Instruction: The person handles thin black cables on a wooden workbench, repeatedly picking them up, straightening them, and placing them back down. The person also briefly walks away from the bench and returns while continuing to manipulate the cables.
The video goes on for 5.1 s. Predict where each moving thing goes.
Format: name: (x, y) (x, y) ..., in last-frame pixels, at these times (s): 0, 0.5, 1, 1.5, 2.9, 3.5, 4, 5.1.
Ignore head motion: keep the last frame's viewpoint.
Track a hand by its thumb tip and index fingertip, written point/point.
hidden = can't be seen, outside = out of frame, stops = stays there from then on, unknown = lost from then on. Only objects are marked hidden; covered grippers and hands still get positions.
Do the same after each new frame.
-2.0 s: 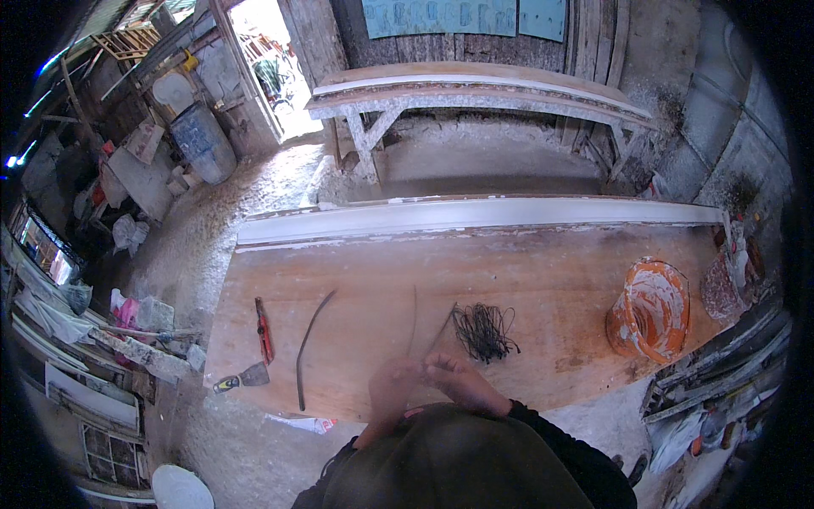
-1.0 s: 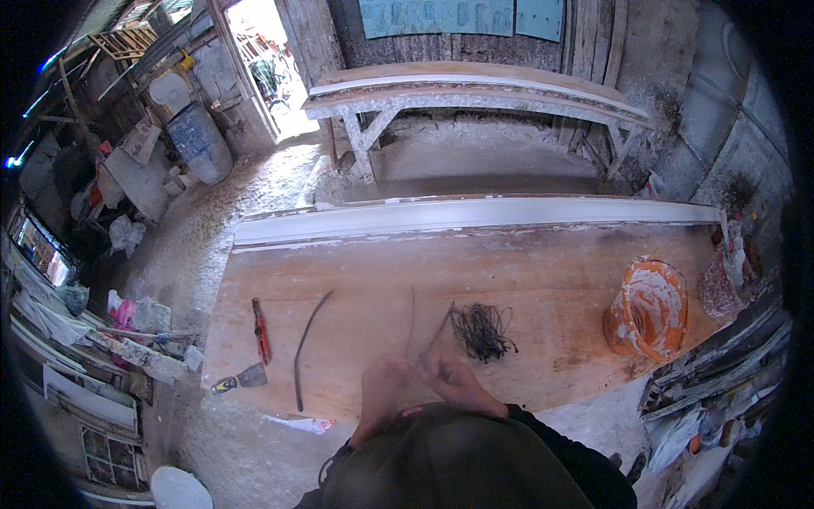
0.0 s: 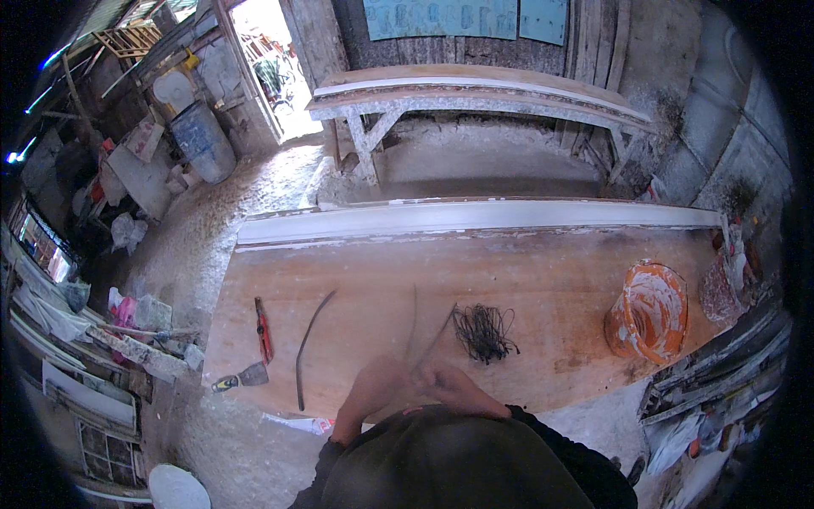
left hand: (408, 383)/(407, 374) (417, 381)/(411, 370) (407, 382)/(401, 373) (404, 372)/(390, 358) (415, 390)/(412, 386) (401, 368)/(397, 366) (421, 387)/(415, 384) (448, 389)/(445, 387)
right hand: (420, 388)/(428, 382) (439, 366)/(434, 355) (442, 357)/(436, 356) (442, 376)/(431, 369) (438, 375)/(441, 369) (451, 394)/(448, 392) (449, 375)/(453, 372) (468, 371)/(467, 365)

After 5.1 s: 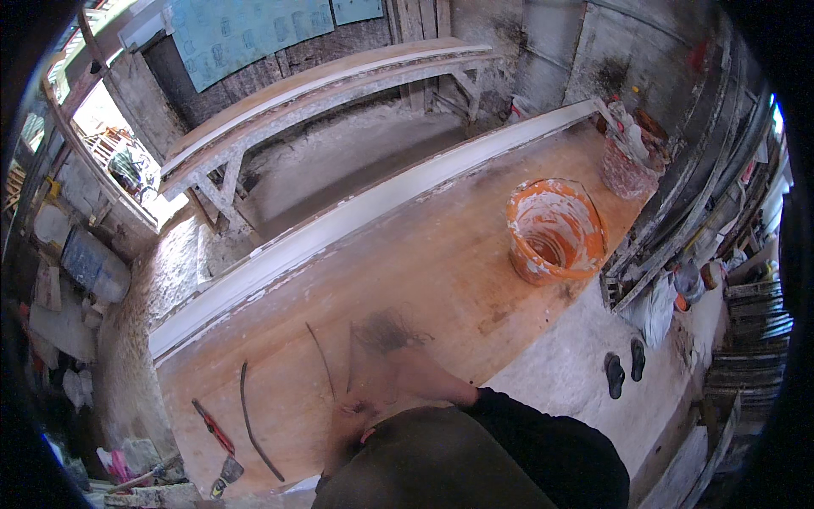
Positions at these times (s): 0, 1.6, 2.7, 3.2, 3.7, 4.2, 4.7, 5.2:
short thin black wire: hidden hidden hidden (323, 423) (333, 413) (379, 376) (418, 342) hidden
left hand: (382, 406)/(378, 405) (305, 440)/(302, 444) (294, 431)/(290, 432) (335, 460)/(338, 456) (317, 444)/(325, 439) (299, 411)/(302, 410) (358, 419)/(355, 406) (352, 411)/(347, 409)
right hand: (389, 382)/(385, 377) (332, 501)/(321, 493) (320, 479)/(315, 471) (327, 409)/(333, 408) (343, 398)/(345, 393) (338, 451)/(340, 445) (412, 345)/(417, 336) (371, 391)/(359, 382)

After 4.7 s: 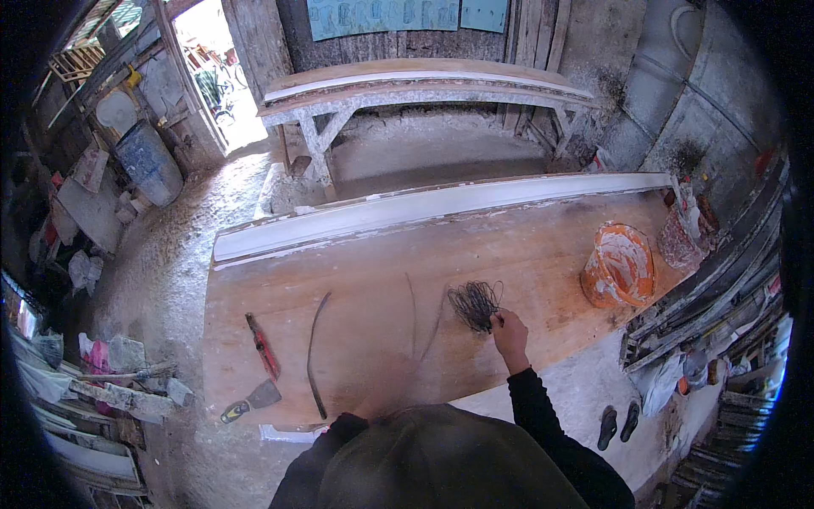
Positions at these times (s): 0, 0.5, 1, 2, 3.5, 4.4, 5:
thin black cable: (432, 336) (440, 330) (403, 362) (372, 348) (287, 389) (439, 382) (466, 504)
left hand: (415, 378)/(415, 365) (414, 367)/(410, 365) (351, 369)/(349, 366) (385, 375)/(389, 370) (344, 394)/(347, 391) (441, 402)/(439, 398) (448, 448)/(437, 449)
right hand: (492, 320)/(497, 315) (442, 352)/(434, 341) (441, 358)/(443, 362) (400, 378)/(393, 375) (359, 411)/(357, 406) (445, 402)/(443, 400) (445, 443)/(446, 443)

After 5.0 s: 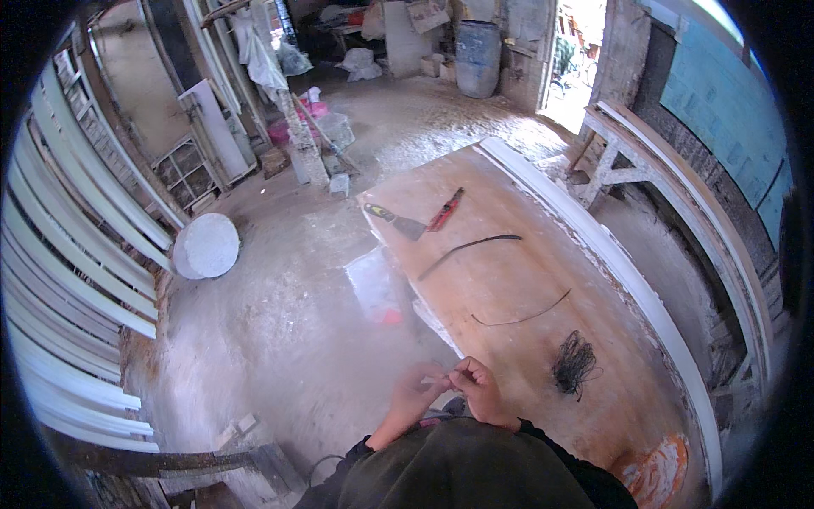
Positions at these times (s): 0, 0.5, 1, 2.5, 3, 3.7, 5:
thin black cable: (427, 377) (352, 410) (278, 459) outside outside outside outside
left hand: (446, 381)/(442, 372) (349, 439)/(334, 425) (290, 486)/(270, 477) outside outside outside outside
right hand: (452, 375)/(451, 378) (351, 432)/(352, 428) (287, 482)/(283, 477) outside outside outside outside

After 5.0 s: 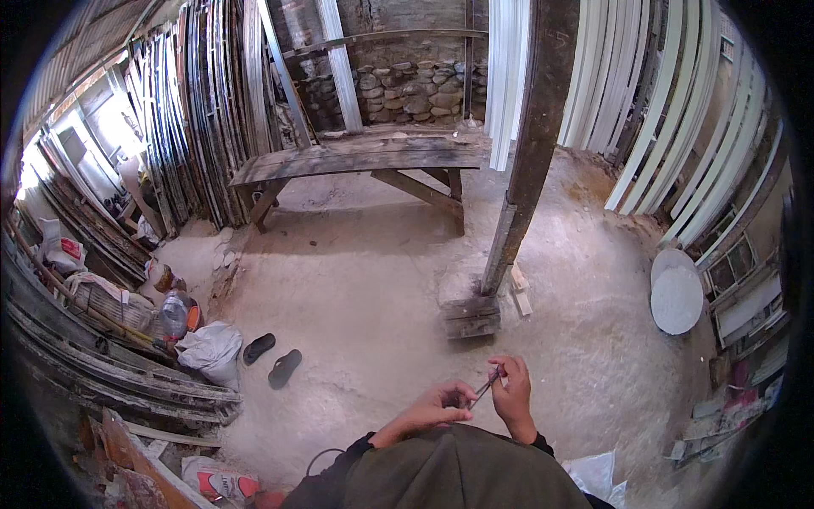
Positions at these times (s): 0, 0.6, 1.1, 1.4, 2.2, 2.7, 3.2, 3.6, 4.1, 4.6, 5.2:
thin black cable: (483, 388) (449, 394) (469, 384) (474, 378) (466, 385) (454, 368) (431, 382) (469, 392) (432, 385) (457, 393) (404, 400)
left hand: (467, 414)/(469, 394) (441, 374)/(436, 368) (455, 387)/(449, 366) (455, 397)/(452, 381) (453, 385)/(452, 384) (435, 381)/(425, 380) (412, 367)/(407, 366) (459, 414)/(451, 410) (415, 373)/(409, 376) (446, 416)/(446, 417) (398, 376)/(394, 376)
right hand: (487, 376)/(493, 366) (475, 423)/(459, 418) (479, 394)/(481, 389) (488, 368)/(492, 361) (479, 392)/(485, 386) (474, 364)/(474, 362) (448, 404)/(446, 397) (466, 367)/(472, 365) (459, 400)/(453, 396) (456, 373)/(458, 369) (431, 432)/(419, 425)

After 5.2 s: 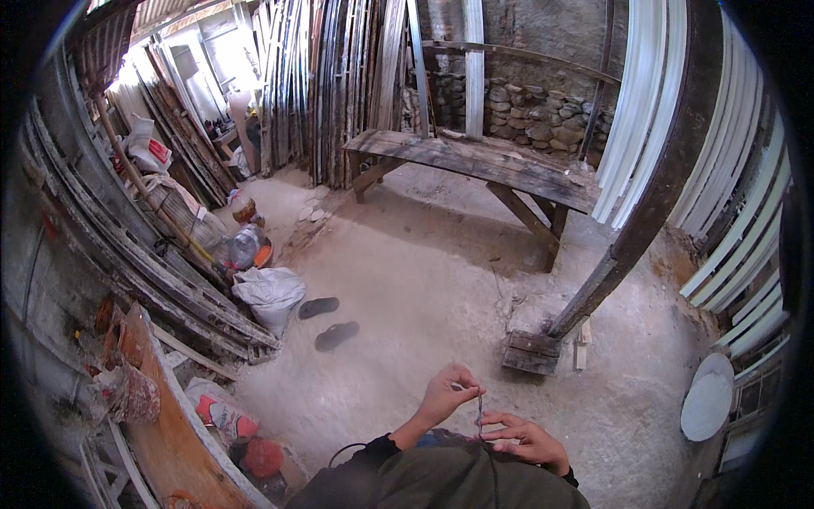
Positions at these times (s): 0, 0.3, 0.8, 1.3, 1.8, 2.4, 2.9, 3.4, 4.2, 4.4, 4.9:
thin black cable: (480, 412) (504, 406) (528, 419) (501, 394) (508, 400) (524, 416) (550, 437) outside outside outside hidden
left hand: (479, 389)/(475, 387) (490, 408)/(494, 406) (519, 457)/(507, 449) (483, 383)/(485, 380) (496, 394)/(498, 391) (513, 437)/(507, 434) (550, 413)/(550, 413) outside outside outside outside
right hand: (494, 449)/(488, 439) (514, 416)/(521, 413) (534, 388)/(536, 384) (521, 412)/(519, 407) (513, 423)/(518, 419) (535, 395)/(537, 396) (547, 461)/(547, 463) outside outside outside outside

